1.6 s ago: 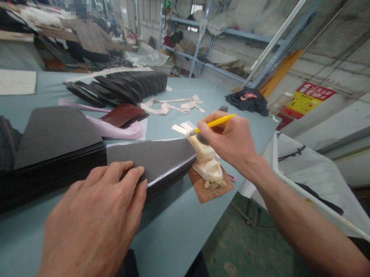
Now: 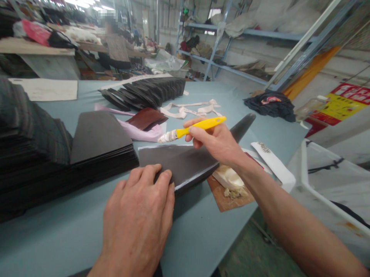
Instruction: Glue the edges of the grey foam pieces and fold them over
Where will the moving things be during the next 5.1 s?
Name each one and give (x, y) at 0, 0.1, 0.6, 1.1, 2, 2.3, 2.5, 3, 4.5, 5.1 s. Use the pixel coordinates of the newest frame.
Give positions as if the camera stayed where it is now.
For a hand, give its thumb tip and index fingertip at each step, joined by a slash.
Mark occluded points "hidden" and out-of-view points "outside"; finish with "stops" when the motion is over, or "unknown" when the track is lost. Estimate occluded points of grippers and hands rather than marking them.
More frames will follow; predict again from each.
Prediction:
yellow-handled glue brush: (191, 129) (191, 131) (193, 135) (191, 137) (199, 125) (194, 127) (206, 124) (200, 125) (295, 197) (310, 231)
left hand: (165, 185)/(168, 176) (165, 184)/(168, 176) (165, 184)/(168, 176) (170, 183)/(170, 176) (170, 184)/(169, 177) (171, 185)/(169, 178) (172, 185)/(169, 178) (171, 183)/(169, 177) (169, 189)/(163, 173) (167, 187)/(162, 171)
right hand: (184, 128)/(181, 129) (185, 129)/(182, 128) (179, 138)/(182, 138) (175, 143)/(179, 145) (178, 132)/(187, 136) (175, 134)/(183, 137) (189, 131)/(195, 136) (182, 132)/(192, 131) (284, 190)/(268, 185) (318, 225)/(287, 217)

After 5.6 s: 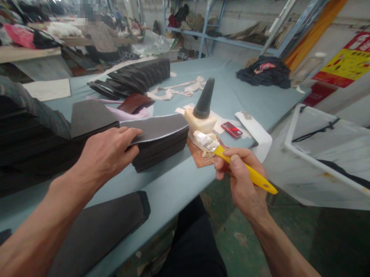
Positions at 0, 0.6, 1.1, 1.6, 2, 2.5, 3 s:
yellow-handled glue brush: (236, 163) (245, 178) (228, 184) (214, 191) (222, 189) (220, 192) (204, 196)
tapered grey foam piece: (154, 127) (142, 117) (102, 148) (93, 163) (154, 130) (156, 132) (155, 133)
left hand: (133, 143)/(140, 137) (117, 132)/(120, 133) (71, 173)/(70, 169) (60, 189)/(62, 185) (132, 146)/(136, 142) (141, 152)/(140, 146) (142, 151)/(139, 144)
right hand: (230, 155)/(222, 158) (233, 174)/(224, 171) (213, 181)/(205, 183) (198, 186)/(190, 191) (209, 184)/(201, 187) (205, 189)/(201, 191) (192, 197)/(189, 198)

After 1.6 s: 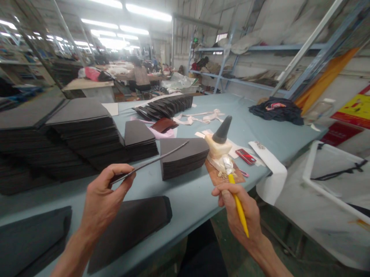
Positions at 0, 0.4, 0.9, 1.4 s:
yellow-handled glue brush: (235, 194) (241, 197) (238, 203) (224, 205)
tapered grey foam piece: (150, 162) (185, 146) (187, 148) (186, 149)
left hand: (133, 174)/(132, 172) (169, 155)/(171, 153) (175, 161)/(173, 157) (178, 160)/(172, 155)
right hand: (223, 189)/(216, 192) (229, 192)/(223, 194) (225, 199)/(221, 199) (213, 204)/(210, 205)

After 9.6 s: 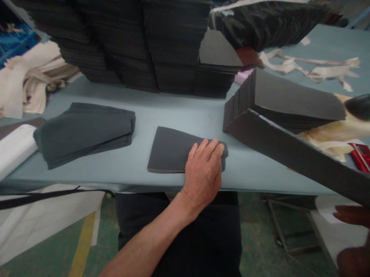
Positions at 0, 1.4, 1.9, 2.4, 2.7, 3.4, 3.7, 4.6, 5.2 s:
yellow-handled glue brush: hidden hidden outside (319, 184) (271, 167) (249, 142) (242, 134) (262, 148) (259, 143)
tapered grey foam piece: hidden hidden (209, 152) (182, 136) (187, 131) (183, 129) (180, 126) (195, 138) (196, 143)
left hand: (215, 161)/(223, 146) (186, 165)/(182, 159) (156, 149)/(145, 117) (143, 150)/(135, 141) (144, 148)/(131, 127) (150, 140)/(144, 129) (148, 137)/(144, 123) (159, 148)/(156, 139) (164, 153)/(165, 145)

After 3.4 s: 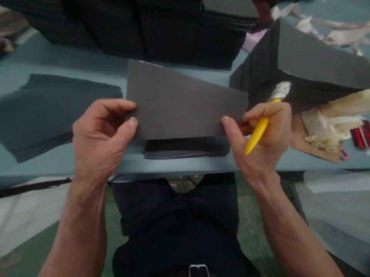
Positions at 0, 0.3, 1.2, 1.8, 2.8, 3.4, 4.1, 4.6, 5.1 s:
yellow-handled glue brush: (267, 117) (257, 107) (278, 124) (273, 119) (263, 124) stops
tapered grey foam piece: (184, 104) (179, 101) (197, 116) (197, 124) (192, 127) stops
left hand: (142, 121)/(133, 106) (139, 118)/(132, 99) (154, 131)/(150, 120) (161, 136)/(162, 128) (156, 132)/(159, 132) (156, 134)/(159, 132) (155, 133)/(155, 133) (154, 135)/(156, 134) (154, 139)/(161, 138)
right hand: (222, 118)/(243, 120) (215, 115)/(232, 117) (229, 132)/(249, 130) (232, 134)/(245, 132) (228, 134)/(240, 136) stops

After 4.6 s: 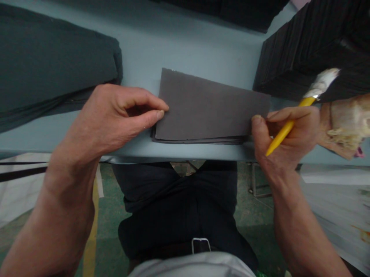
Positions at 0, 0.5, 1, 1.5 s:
yellow-handled glue brush: (302, 110) (304, 109) (304, 109) (310, 104)
left hand: (164, 111)/(164, 111) (165, 116)/(171, 116) (167, 119)/(171, 117) (169, 116)/(166, 111)

